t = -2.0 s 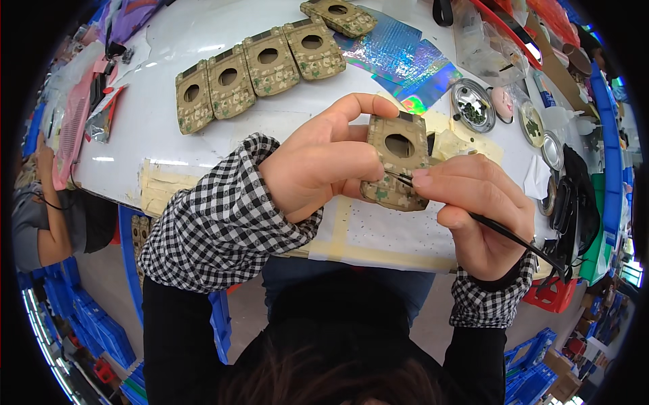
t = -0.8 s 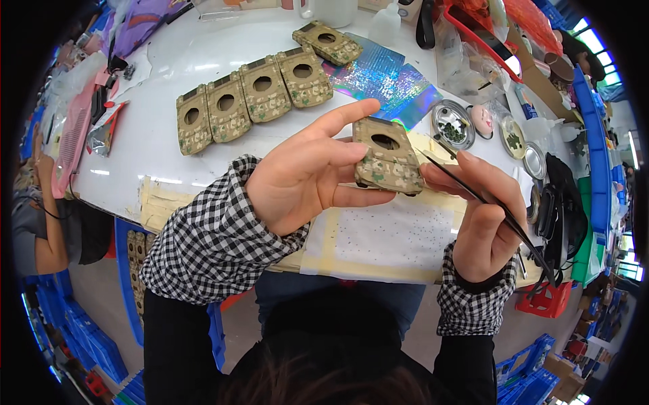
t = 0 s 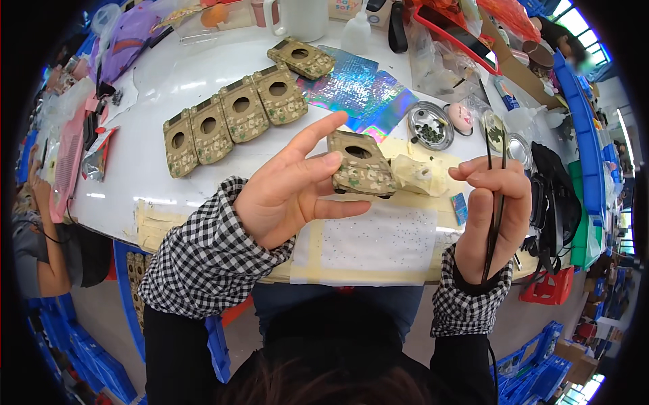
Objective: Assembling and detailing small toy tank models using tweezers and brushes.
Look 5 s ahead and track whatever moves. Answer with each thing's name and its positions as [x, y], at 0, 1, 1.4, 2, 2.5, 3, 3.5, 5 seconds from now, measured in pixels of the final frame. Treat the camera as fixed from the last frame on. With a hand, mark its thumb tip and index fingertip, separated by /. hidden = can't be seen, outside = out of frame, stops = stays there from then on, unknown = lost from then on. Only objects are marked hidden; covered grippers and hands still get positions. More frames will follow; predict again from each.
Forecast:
camouflage toy tank hull: [362, 165] [362, 179] [366, 184] stops
black tweezers: [496, 208] [470, 215] [450, 198] [446, 198] [485, 198] [482, 208] [449, 198] [482, 196]
small glue needle with yellowish handle: [426, 174] [433, 174] [408, 183] [404, 184] [439, 171] [446, 174] [406, 184] [449, 169]
left hand: [332, 155]/[345, 122] [350, 166]/[338, 125] [356, 175]/[344, 126] [361, 179]/[347, 125] [356, 174]/[344, 130] [353, 175]/[345, 130] [359, 178]/[348, 133] [354, 175]/[348, 130]
right hand: [472, 184]/[471, 169] [421, 189]/[435, 176] [418, 179]/[417, 175] [411, 181]/[411, 176] [455, 167]/[459, 167] [451, 172]/[464, 172] [417, 180]/[415, 176] [457, 167]/[465, 168]

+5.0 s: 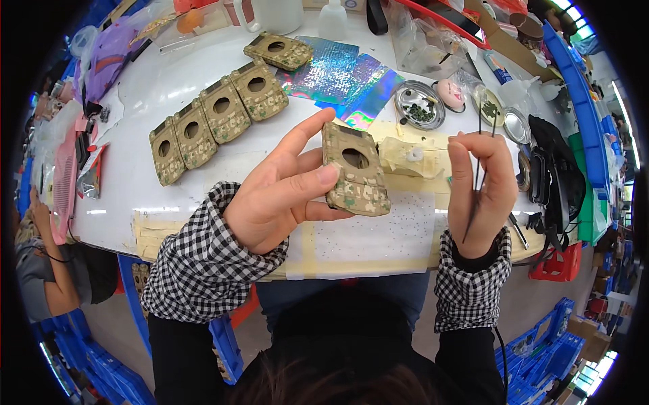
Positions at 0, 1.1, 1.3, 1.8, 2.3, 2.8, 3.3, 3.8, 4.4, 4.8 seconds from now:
camouflage toy tank hull: [355, 170] [357, 172] [357, 173] [355, 173] [344, 168] [340, 168] stops
black tweezers: [480, 174] [448, 185] [446, 185] [487, 186] [468, 182] [494, 251] [474, 257] [469, 251] [472, 226] [472, 225]
small glue needle with yellowish handle: [442, 149] [404, 178] [403, 177] [447, 161] [413, 150] stops
left hand: [336, 164]/[332, 118] [333, 159]/[339, 121] [335, 158]/[337, 120] [329, 161]/[335, 119] [319, 156]/[330, 115] [313, 155]/[323, 118] stops
right hand: [450, 146]/[459, 146] [408, 178]/[411, 166] [404, 177]/[409, 167] [457, 155]/[457, 154] [439, 157]/[451, 134] [469, 240]/[482, 213] [447, 257]/[451, 249] [447, 247]/[445, 241] [449, 225]/[445, 223] [449, 224]/[445, 223]

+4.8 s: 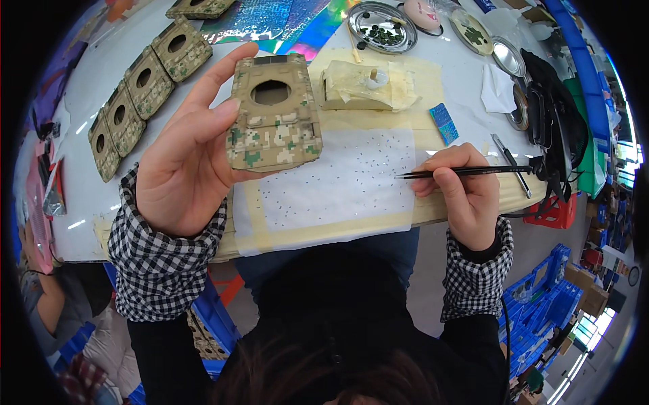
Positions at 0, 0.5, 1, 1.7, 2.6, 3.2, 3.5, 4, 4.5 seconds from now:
camouflage toy tank hull: [274, 112] [273, 113] [273, 113] [273, 112] [274, 113] [274, 113] [273, 113] [292, 159] [291, 163]
black tweezers: [465, 170] [466, 170] [465, 171] [464, 170] [463, 169] [462, 165] [468, 172] [453, 214] [417, 232]
left hand: [221, 100]/[249, 57] [221, 99]/[250, 57] [218, 102]/[250, 58] [219, 98]/[249, 58] [218, 101]/[249, 57] [222, 99]/[250, 58] [220, 102]/[248, 56] [274, 145]/[293, 153] [290, 164]/[309, 162]
right hand: [436, 169]/[430, 168] [437, 167]/[431, 167] [436, 169]/[430, 168] [437, 167]/[431, 169] [436, 167]/[431, 168] [435, 161]/[429, 166] [445, 168]/[437, 162] [393, 213]/[406, 177] [357, 217]/[350, 190]

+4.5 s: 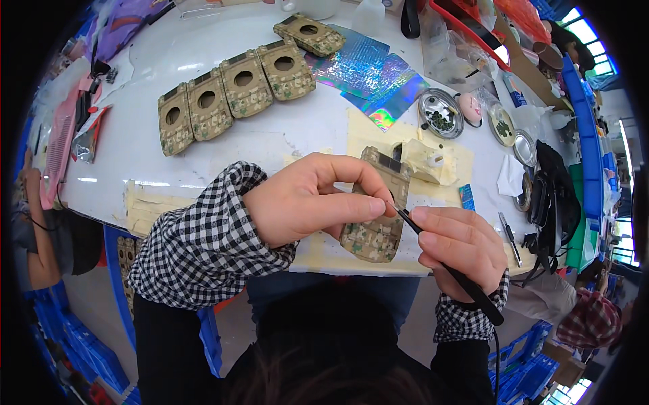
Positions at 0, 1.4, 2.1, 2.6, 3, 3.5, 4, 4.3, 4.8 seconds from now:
black tweezers: [453, 267] [468, 198] [465, 195] [467, 196] [463, 190] [463, 189] [464, 192] [465, 198] [463, 190]
left hand: [381, 206]/[387, 208] [376, 212]/[376, 211] stops
right hand: [411, 254]/[422, 233] [460, 193]/[435, 189] [463, 189]/[435, 188] [463, 191]/[436, 186] [463, 183]/[432, 186] [464, 180]/[430, 186] [461, 185]/[435, 184] [453, 198]/[435, 188] [465, 183]/[434, 182]

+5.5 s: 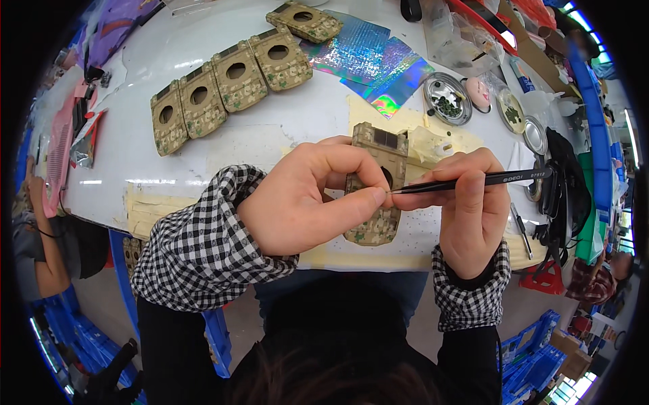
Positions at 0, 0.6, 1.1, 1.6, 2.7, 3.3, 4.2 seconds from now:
black tweezers: [472, 181] [472, 179] [477, 183] hidden [472, 213] [468, 226] [464, 233]
left hand: [377, 199]/[379, 203] [378, 200]/[379, 202] [381, 197]/[384, 199] [378, 200]/[382, 199] [365, 188]/[381, 175] [367, 191]/[377, 173] [364, 200]/[369, 177]

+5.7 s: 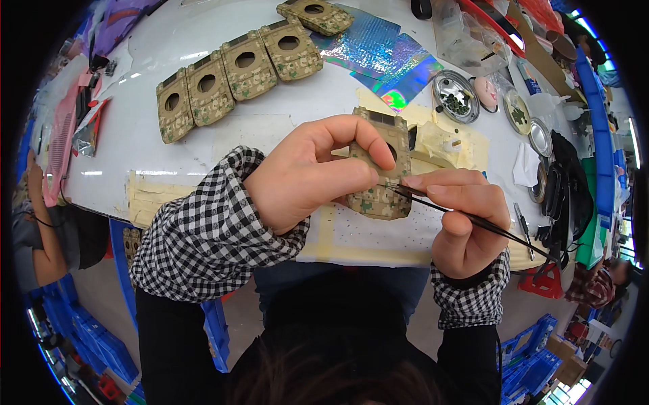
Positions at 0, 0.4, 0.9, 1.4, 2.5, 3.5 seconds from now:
camouflage toy tank hull: [380, 166] [381, 167] [377, 156] [351, 106] [445, 105] [429, 101]
black tweezers: [472, 218] [473, 217] [506, 193] [511, 194] [546, 155] [527, 171]
left hand: [372, 179]/[382, 166] [371, 178]/[382, 165] [364, 156]/[375, 147] [329, 83]/[350, 89] [448, 86]/[459, 77] [435, 76]/[450, 72]
right hand: [425, 227]/[432, 191] [431, 226]/[436, 189] [524, 205]/[486, 164] [527, 204]/[490, 160] [569, 171]/[542, 141] [569, 195]/[534, 161]

